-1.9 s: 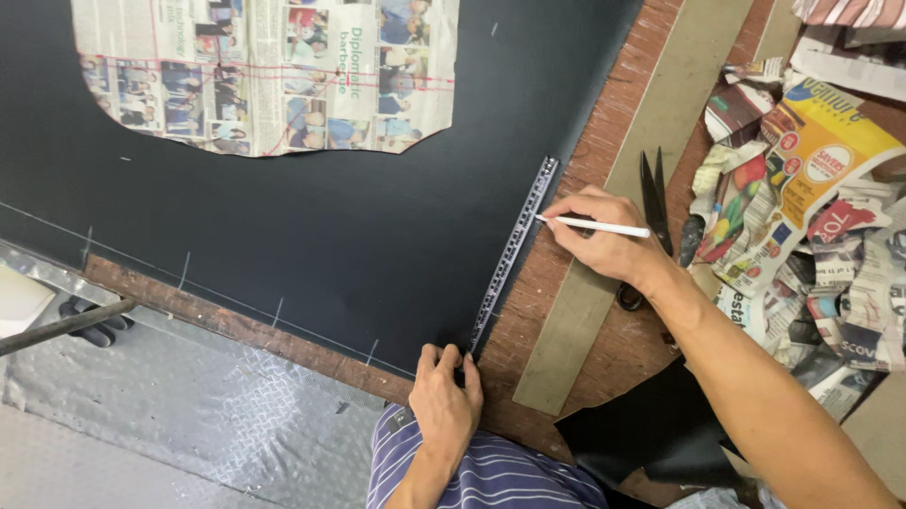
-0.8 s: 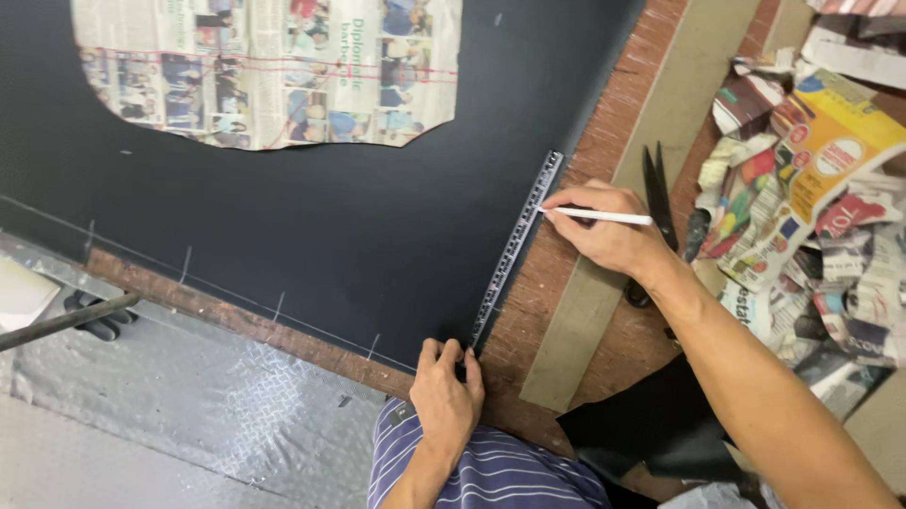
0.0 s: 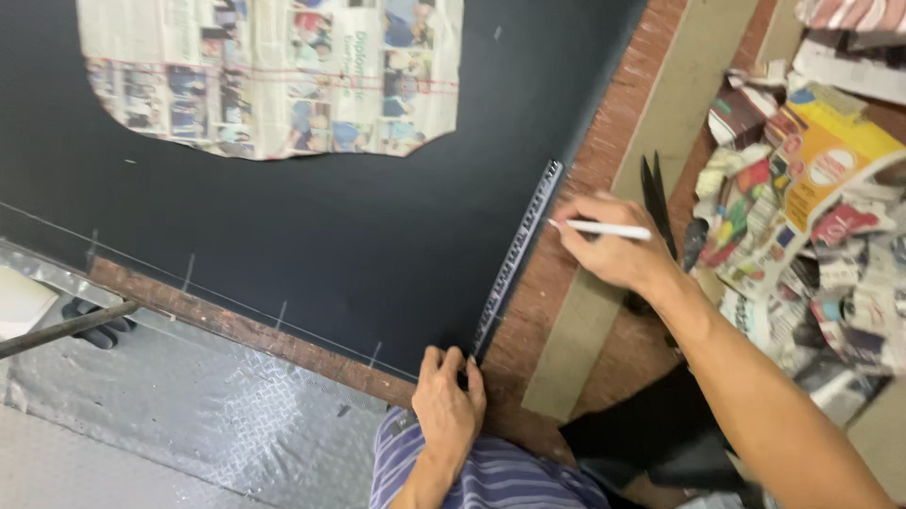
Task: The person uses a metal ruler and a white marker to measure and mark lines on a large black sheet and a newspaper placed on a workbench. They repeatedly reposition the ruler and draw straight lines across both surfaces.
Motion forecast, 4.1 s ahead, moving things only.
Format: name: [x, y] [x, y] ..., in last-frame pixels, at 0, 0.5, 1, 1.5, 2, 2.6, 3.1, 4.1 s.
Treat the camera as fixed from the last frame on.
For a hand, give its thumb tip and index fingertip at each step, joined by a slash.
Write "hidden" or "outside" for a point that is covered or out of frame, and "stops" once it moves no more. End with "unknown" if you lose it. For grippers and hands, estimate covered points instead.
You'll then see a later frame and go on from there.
white marker pen: [603, 228] [586, 281] [572, 281] [576, 278] [578, 277] [628, 278] [634, 166] [376, 150]
metal tape measure: [515, 260] [517, 255] [514, 246] [519, 247] [516, 246] [488, 235] [364, 249] [253, 151]
left hand: [472, 359]/[463, 365] [471, 357]/[462, 364] [469, 357]/[462, 366] [472, 357]/[464, 366] [471, 357]/[463, 364] [471, 349]/[459, 364] [383, 346]/[375, 361] [231, 248]/[223, 258]
right hand: [562, 225]/[560, 220] [542, 280]/[534, 268] [534, 277]/[530, 268] [529, 273]/[525, 263] [536, 275]/[530, 264] [591, 254]/[577, 238] [625, 151]/[623, 119] [354, 149]/[360, 101]

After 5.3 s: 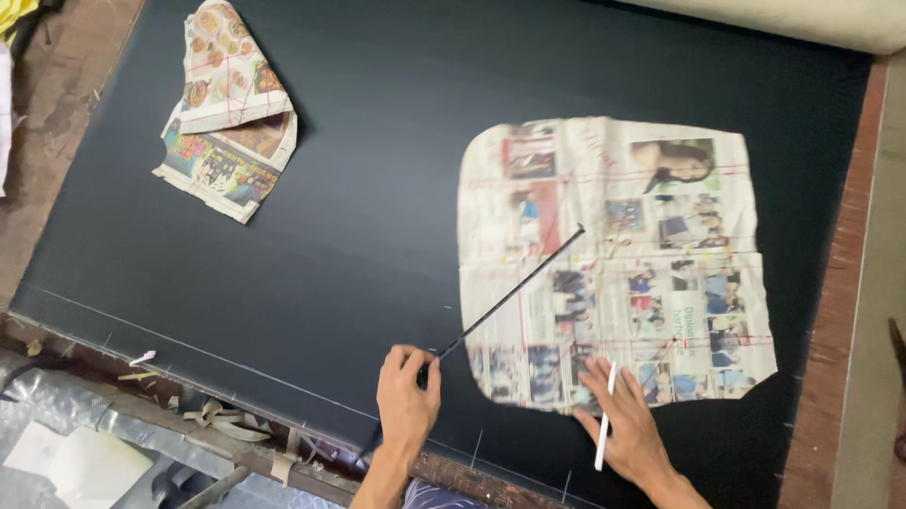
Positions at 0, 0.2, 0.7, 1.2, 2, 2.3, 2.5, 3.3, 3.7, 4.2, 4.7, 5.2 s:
white marker pen: [606, 416] [617, 455] [703, 365] [686, 311] [654, 299] [649, 299] [651, 301] [658, 302] [645, 350] [637, 350] [634, 349] [610, 342]
metal tape measure: [507, 298] [546, 302] [597, 303] [593, 303] [591, 280] [588, 278] [581, 280] [519, 294] [562, 313] [602, 295] [591, 292] [591, 299]
large flat newspaper pattern: [612, 263] [594, 299] [586, 302] stops
left hand: [434, 363]/[429, 361] [465, 346]/[460, 344] [509, 325]/[508, 323] [500, 322]/[497, 320] [494, 294]/[494, 297] [494, 299]/[491, 300] [489, 302]/[484, 301] [426, 323]/[418, 319] [472, 345]/[465, 343] [514, 319]/[507, 316] [497, 316]/[492, 316] [499, 323]/[496, 318]
right hand: [577, 413]/[585, 372] [587, 452]/[590, 413] [685, 345]/[691, 322] [665, 301]/[669, 279] [637, 293]/[640, 271] [633, 293]/[636, 269] [633, 295]/[635, 271] [641, 292]/[645, 269] [628, 337]/[626, 315] [621, 344]/[625, 314] [617, 346]/[619, 317] [595, 336]/[595, 309]

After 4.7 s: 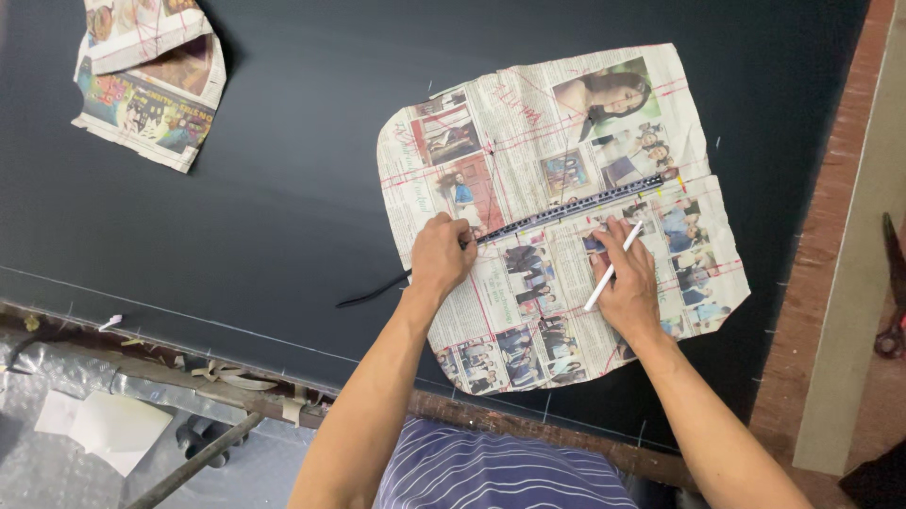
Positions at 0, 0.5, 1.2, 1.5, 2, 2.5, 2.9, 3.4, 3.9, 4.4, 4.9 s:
white marker pen: [613, 266] [587, 261] [576, 253] [573, 253] [572, 258] hidden hidden hidden [658, 327] [633, 324] [629, 326]
metal tape measure: [569, 209] [568, 216] [562, 214] [553, 216] [547, 221] [387, 141] [379, 158] [438, 206] [428, 258] stops
left hand: [470, 241]/[465, 242] [473, 249]/[469, 244] [470, 246]/[464, 243] [458, 254]/[450, 249] [449, 251]/[443, 249] [361, 250]/[360, 252] [366, 258]/[361, 249] [366, 276]/[359, 275] [349, 289]/[344, 285] stops
right hand: [596, 265]/[598, 233] [572, 256]/[571, 226] [563, 248]/[562, 222] [559, 247]/[556, 220] [550, 252]/[547, 223] [561, 319]/[545, 288] [529, 306]/[511, 279] [546, 292]/[526, 268] [636, 296]/[625, 279] [614, 311]/[610, 289] [611, 315]/[608, 291]

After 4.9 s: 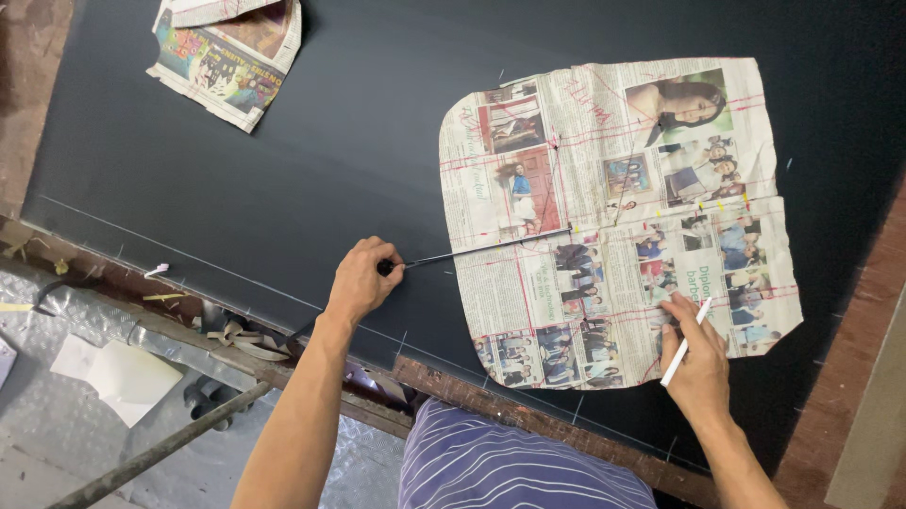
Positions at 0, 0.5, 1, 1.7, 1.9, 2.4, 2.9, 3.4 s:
white marker pen: [685, 342] [686, 342] [666, 350] [640, 334] [657, 334] [640, 304] [484, 151] [493, 153]
metal tape measure: [483, 247] [482, 248] [474, 230] [420, 193] [428, 183] [442, 158] [436, 158] [444, 162]
large flat newspaper pattern: [617, 226] [617, 226] [617, 226] [693, 233] [705, 242] [698, 238] stops
left hand: [401, 269]/[395, 266] [400, 266]/[394, 263] [398, 263]/[392, 262] [398, 272]/[389, 282] [402, 258]/[393, 268] [418, 233]/[406, 244] [419, 235]/[403, 246] [422, 242]/[407, 251]
right hand: [666, 329]/[666, 304] [667, 329]/[667, 304] [644, 333]/[648, 308] [618, 318]/[631, 290] [638, 317]/[652, 290] [620, 286]/[635, 257] [480, 154]/[450, 124] [492, 156]/[465, 126]

